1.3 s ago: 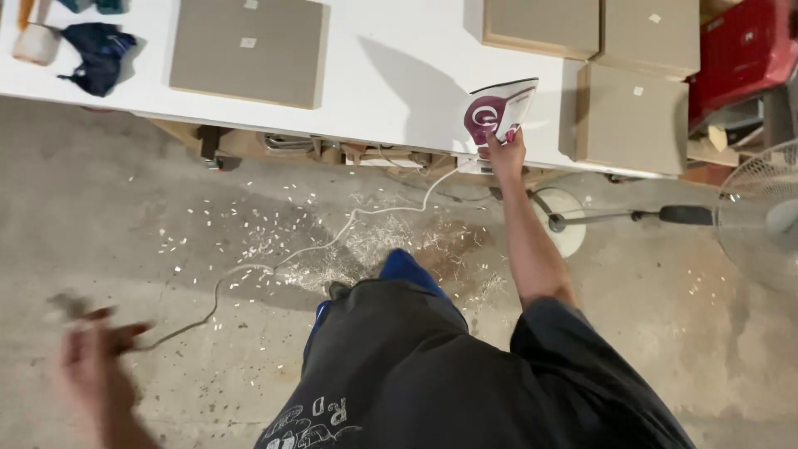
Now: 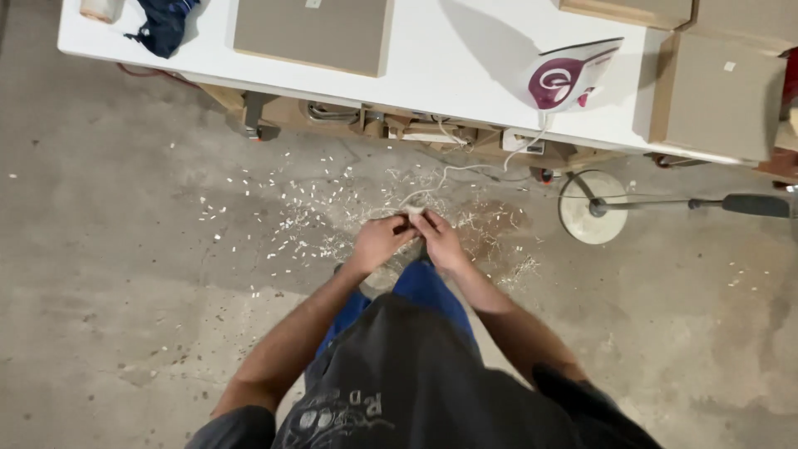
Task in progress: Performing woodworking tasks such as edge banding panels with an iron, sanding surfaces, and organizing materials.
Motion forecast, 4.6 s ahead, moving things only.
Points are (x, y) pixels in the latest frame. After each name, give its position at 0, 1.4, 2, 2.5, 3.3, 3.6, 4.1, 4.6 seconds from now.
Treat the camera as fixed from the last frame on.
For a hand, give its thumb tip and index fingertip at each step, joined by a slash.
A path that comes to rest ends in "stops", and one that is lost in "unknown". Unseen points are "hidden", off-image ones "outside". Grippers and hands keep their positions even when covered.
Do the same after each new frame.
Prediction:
white and purple clothes iron: (567, 77) (567, 77) (567, 77) (567, 77) (574, 67) (621, 64) (635, 55) (635, 55)
iron's power plug and cord: (415, 217) (425, 119) (428, 120) hidden hidden hidden hidden hidden
grey-brown panel with two stickers: (312, 25) (312, 25) (312, 25) (312, 25) (312, 25) (312, 25) (312, 25) outside
right hand: (411, 213)/(410, 210) (429, 123)/(415, 123) (427, 121)/(424, 114) (419, 213)/(420, 223) (575, 84)/(588, 91) (610, 83)/(614, 88) (465, 47)/(467, 33) (379, 25)/(388, 2)

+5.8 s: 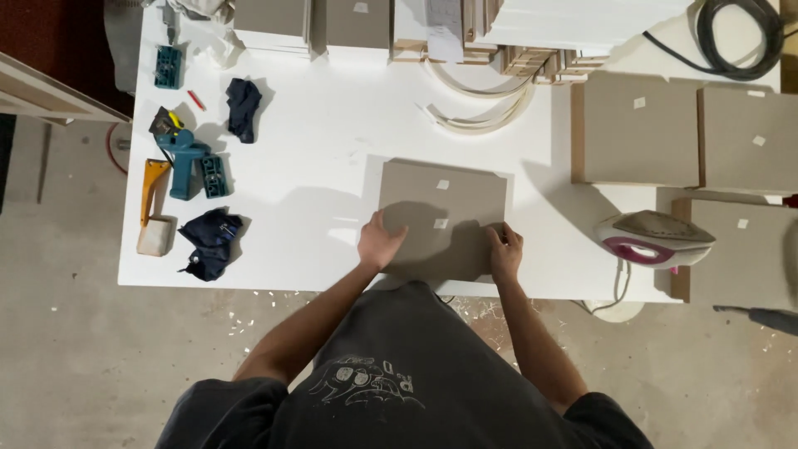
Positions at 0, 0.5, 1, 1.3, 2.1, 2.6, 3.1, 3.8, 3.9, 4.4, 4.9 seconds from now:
small wooden sanding block: (156, 237) (156, 237) (160, 238) (193, 254) (351, 287) (304, 224) (280, 207) (276, 199) stops
small folded piece of worn sandpaper: (157, 234) (157, 234) (159, 236) (193, 251) (347, 289) (251, 172) (243, 162) stops
left hand: (408, 229)/(383, 213) (262, 220)/(256, 212) (171, 246)/(145, 241) (175, 264)/(191, 260) (331, 288)/(321, 286) (247, 187)/(248, 180) (251, 218)/(250, 218) outside/(56, 327) outside outside outside
right hand: (487, 231)/(505, 226) (493, 228)/(497, 233) (403, 252)/(405, 265) (371, 267)/(375, 270) (360, 284)/(350, 279) (299, 242)/(309, 221) (279, 210)/(277, 205) (86, 395)/(26, 385) (70, 385)/(31, 373) outside outside

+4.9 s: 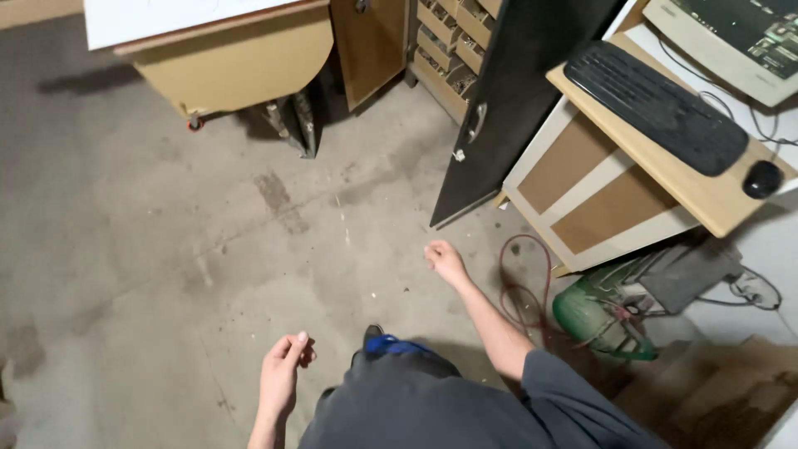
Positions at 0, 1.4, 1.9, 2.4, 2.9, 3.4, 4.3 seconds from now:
left hand: (304, 330)/(309, 349) (386, 47)/(375, 38) (387, 174)/(384, 172) (463, 394)/(459, 379) outside outside outside
right hand: (427, 247)/(427, 246) (399, 92)/(397, 92) (373, 210)/(364, 208) (462, 417)/(450, 412) outside outside unknown

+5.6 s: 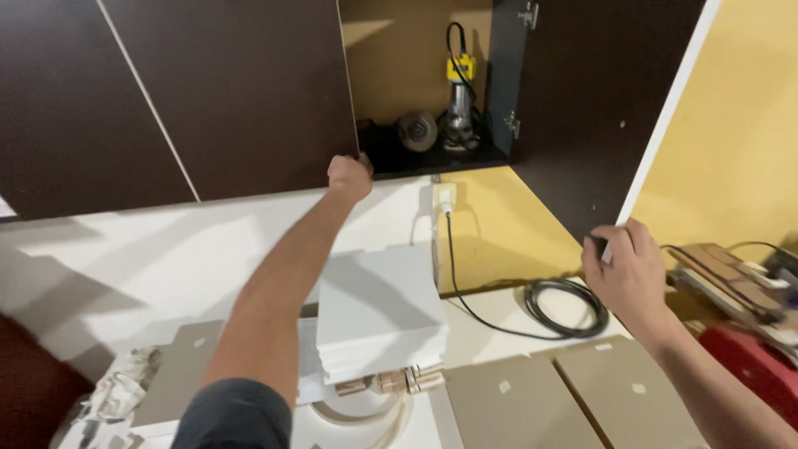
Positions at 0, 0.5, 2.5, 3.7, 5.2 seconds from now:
dark brown cabinet door: (598, 112) (467, 97) (402, 99) hidden hidden
dark brown cabinet door: (243, 94) (131, 132) (193, 198) hidden hidden
yellow electric sheet sander: hidden (263, 139) (250, 119) outside outside
rectangular beige sandpaper sheet: hidden hidden (295, 159) outside outside
left hand: (364, 181)/(368, 169) (212, 281)/(214, 274) outside outside outside
right hand: (590, 242)/(598, 233) (403, 227)/(399, 209) (325, 61)/(322, 35) outside outside

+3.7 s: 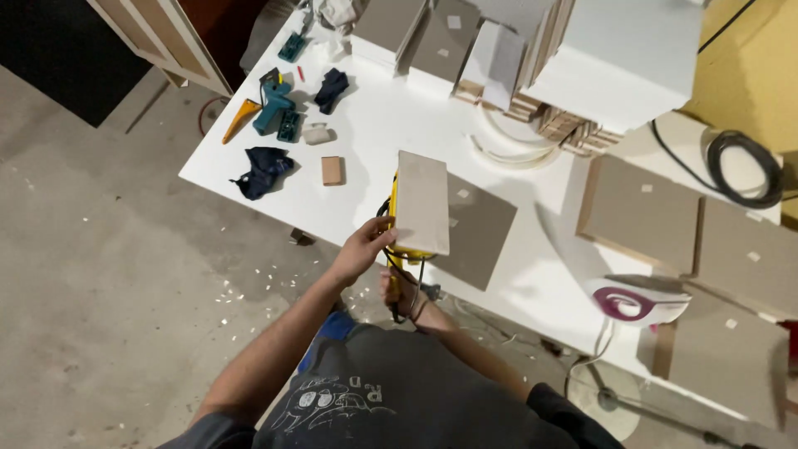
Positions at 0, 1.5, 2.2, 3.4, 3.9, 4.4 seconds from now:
yellow electric sheet sander: (411, 224) (360, 215) stops
rectangular beige sandpaper sheet: (421, 203) (357, 198) stops
left hand: (395, 234)/(392, 219) (332, 221)/(329, 202) (353, 161)/(353, 159) (356, 172)/(367, 171) (358, 174)/(364, 172) (334, 157)/(340, 170)
right hand: (388, 267)/(391, 277) (365, 228)/(373, 229) (380, 182)/(394, 183) (389, 160)/(399, 171) stops

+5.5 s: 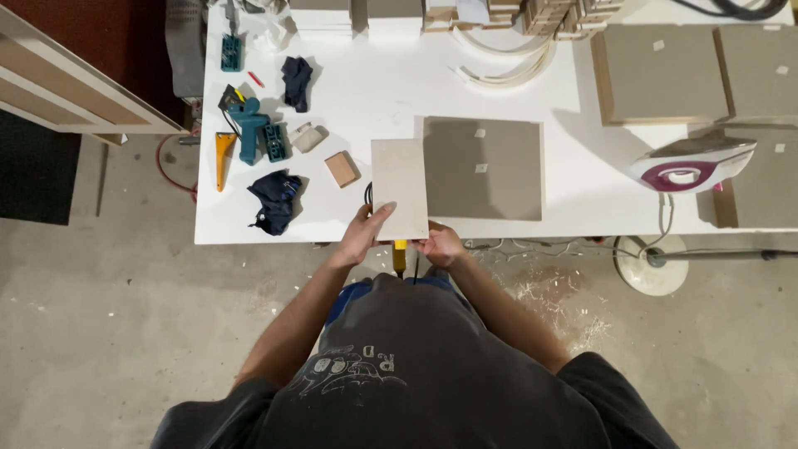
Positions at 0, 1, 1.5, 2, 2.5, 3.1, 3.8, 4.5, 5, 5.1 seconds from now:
rectangular beige sandpaper sheet: (399, 188) (398, 190) (397, 188) (396, 189) (394, 191) (396, 191) (379, 113) (358, 75) stops
left hand: (391, 202)/(379, 207) (384, 203)/(369, 199) (383, 242)/(368, 215) (379, 238)/(365, 216) (383, 241)/(366, 218) (384, 235)/(367, 226) (375, 226)/(370, 217) (366, 161)/(367, 169) stops
right hand: (425, 226)/(419, 226) (412, 244)/(429, 211) (416, 241)/(429, 230) (419, 239)/(432, 228) (419, 241)/(428, 236) (424, 237)/(431, 231) (396, 91)/(396, 86) (423, 157)/(421, 165) (410, 153)/(415, 166) (410, 154)/(415, 165)

